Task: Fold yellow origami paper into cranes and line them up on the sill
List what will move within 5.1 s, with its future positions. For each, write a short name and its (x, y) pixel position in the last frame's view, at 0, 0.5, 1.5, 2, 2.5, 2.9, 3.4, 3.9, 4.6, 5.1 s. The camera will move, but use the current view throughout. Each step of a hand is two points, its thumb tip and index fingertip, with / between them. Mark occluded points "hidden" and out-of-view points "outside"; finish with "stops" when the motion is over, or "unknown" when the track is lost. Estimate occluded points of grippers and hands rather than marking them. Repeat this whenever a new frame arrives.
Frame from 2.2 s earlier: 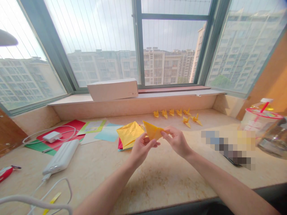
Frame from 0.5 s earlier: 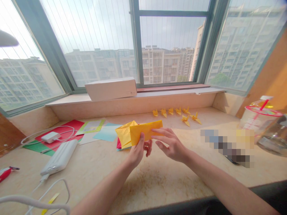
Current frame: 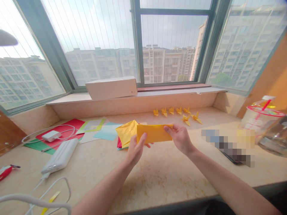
yellow origami paper sheet: (154, 133) (155, 135) (158, 148) (155, 146) (157, 140) (154, 136) (147, 127) (148, 128) (159, 138) (152, 127)
left hand: (147, 134)/(150, 136) (146, 131)/(148, 132) (151, 136)/(149, 144) (149, 133)/(141, 143) (153, 135)/(150, 145) (154, 135)/(154, 143) (150, 133)/(152, 137) (153, 135)/(155, 138) (147, 132)/(155, 134) (152, 135)/(153, 131)
right hand: (164, 127)/(162, 129) (164, 128)/(164, 129) (158, 138)/(156, 143) (159, 137)/(158, 142) (160, 132)/(157, 138) (166, 126)/(162, 124) (160, 137)/(157, 138) (161, 131)/(160, 127) (160, 138)/(159, 133) (160, 138)/(156, 137)

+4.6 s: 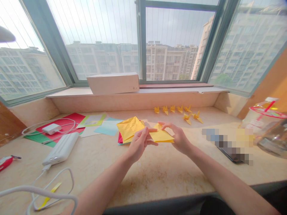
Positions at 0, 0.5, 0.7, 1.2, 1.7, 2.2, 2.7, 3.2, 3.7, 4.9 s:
yellow origami paper sheet: (161, 134) (155, 124) (156, 124) (153, 125) (155, 132) (156, 133) (154, 135) (150, 136) (155, 135) (153, 142)
left hand: (149, 128)/(157, 131) (154, 131)/(155, 127) (155, 132)/(157, 133) (154, 131)/(153, 132) (153, 132)/(149, 129) (158, 136)/(156, 134) (154, 136)/(154, 128) (152, 138)/(154, 130) (150, 135)/(154, 128) (154, 138)/(153, 129)
right hand: (161, 135)/(161, 130) (162, 134)/(158, 133) (164, 129)/(161, 127) (161, 133)/(157, 130) (157, 137)/(153, 132) (154, 141)/(152, 132) (155, 139)/(152, 130) (154, 144)/(152, 129) (162, 132)/(158, 130) (158, 141)/(154, 138)

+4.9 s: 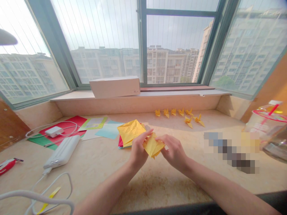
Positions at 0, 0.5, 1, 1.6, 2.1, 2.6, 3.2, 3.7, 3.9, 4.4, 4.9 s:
yellow origami paper sheet: (153, 146) (161, 141) (157, 140) (154, 134) (147, 131) (152, 132) (151, 133) (157, 134) (157, 134) (160, 133) (161, 139)
left hand: (155, 142)/(154, 132) (155, 144)/(158, 131) (155, 135)/(156, 135) (157, 139)/(158, 135) (148, 130)/(145, 130) (153, 134)/(150, 136) (152, 134)/(152, 137) (157, 137)/(159, 137) (157, 138)/(160, 139) (159, 138)/(158, 144) (157, 142)/(157, 148)
right hand: (158, 145)/(155, 142) (164, 138)/(162, 136) (165, 136)/(158, 131) (162, 131)/(162, 129) (159, 141)/(156, 136) (161, 138)/(160, 140) (161, 139)/(157, 138) (163, 134)/(162, 136) (162, 133)/(162, 135) (165, 132)/(166, 129) (161, 138)/(160, 129)

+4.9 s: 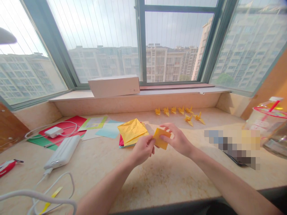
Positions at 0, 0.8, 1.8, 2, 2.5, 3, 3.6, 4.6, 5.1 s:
yellow origami paper sheet: (162, 138) (161, 138) (162, 136) (163, 137) (161, 137) (160, 137) (163, 135) (155, 141) (157, 144)
left hand: (157, 141)/(157, 147) (155, 135)/(156, 144) (156, 135)/(157, 142) (155, 134)/(157, 143) (156, 134)/(157, 138) (157, 135)/(155, 143) (158, 136)/(157, 143) (159, 137)/(160, 142) (155, 135)/(156, 144)
right hand: (162, 136)/(160, 128) (164, 133)/(161, 128) (164, 137)/(159, 137) (166, 136)/(163, 137) (166, 134)/(161, 137) (162, 135)/(162, 125) (164, 131)/(163, 130) (161, 136)/(158, 135) (162, 139)/(155, 139)

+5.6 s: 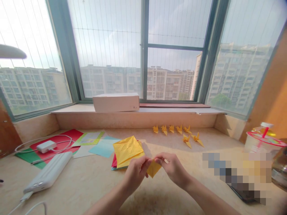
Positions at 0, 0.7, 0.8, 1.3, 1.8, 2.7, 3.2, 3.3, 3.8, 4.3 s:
yellow origami paper sheet: (153, 167) (151, 166) (150, 165) (152, 159) (155, 156) (154, 155) (141, 148) (140, 147) (152, 150) (154, 151)
left hand: (152, 160)/(152, 170) (153, 164)/(151, 170) (153, 162)/(151, 170) (153, 162)/(153, 171) (153, 160)/(149, 170) (152, 158)/(148, 166) (143, 151)/(140, 158) (141, 150)/(139, 156) (149, 151)/(147, 150) (150, 154)/(149, 149)
right hand: (155, 160)/(153, 163) (155, 161)/(155, 165) (154, 163)/(154, 165) (156, 158)/(154, 163) (157, 155)/(155, 152) (159, 156)/(154, 147) (147, 145)/(147, 147) (144, 145)/(145, 147) (158, 151)/(155, 148) (158, 157)/(155, 157)

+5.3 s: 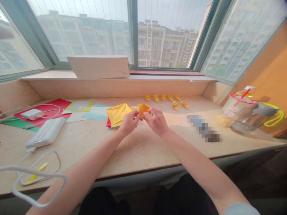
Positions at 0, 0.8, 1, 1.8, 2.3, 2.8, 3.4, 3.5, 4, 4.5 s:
yellow origami paper sheet: (143, 110) (144, 110) (144, 109) (143, 111) (145, 111) (145, 111) (142, 114) stops
left hand: (142, 114)/(142, 117) (143, 112)/(144, 116) (143, 113)/(144, 115) (141, 114)/(140, 105) (143, 114)/(139, 104) (143, 112)/(146, 115) (144, 115)/(144, 112) (144, 117)/(143, 116) (140, 117)/(142, 120) (142, 117)/(142, 121)
right hand: (145, 118)/(144, 116) (145, 116)/(143, 116) (145, 116)/(143, 115) (145, 118)/(144, 117) (147, 117)/(145, 118) (145, 115)/(146, 118) (147, 115)/(147, 115) (147, 116)/(147, 115) (145, 118)/(147, 111) (143, 121)/(142, 112)

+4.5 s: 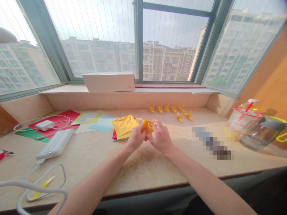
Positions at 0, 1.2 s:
left hand: (148, 129)/(148, 133) (146, 122)/(153, 131)
right hand: (149, 133)/(148, 124) (153, 126)/(152, 125)

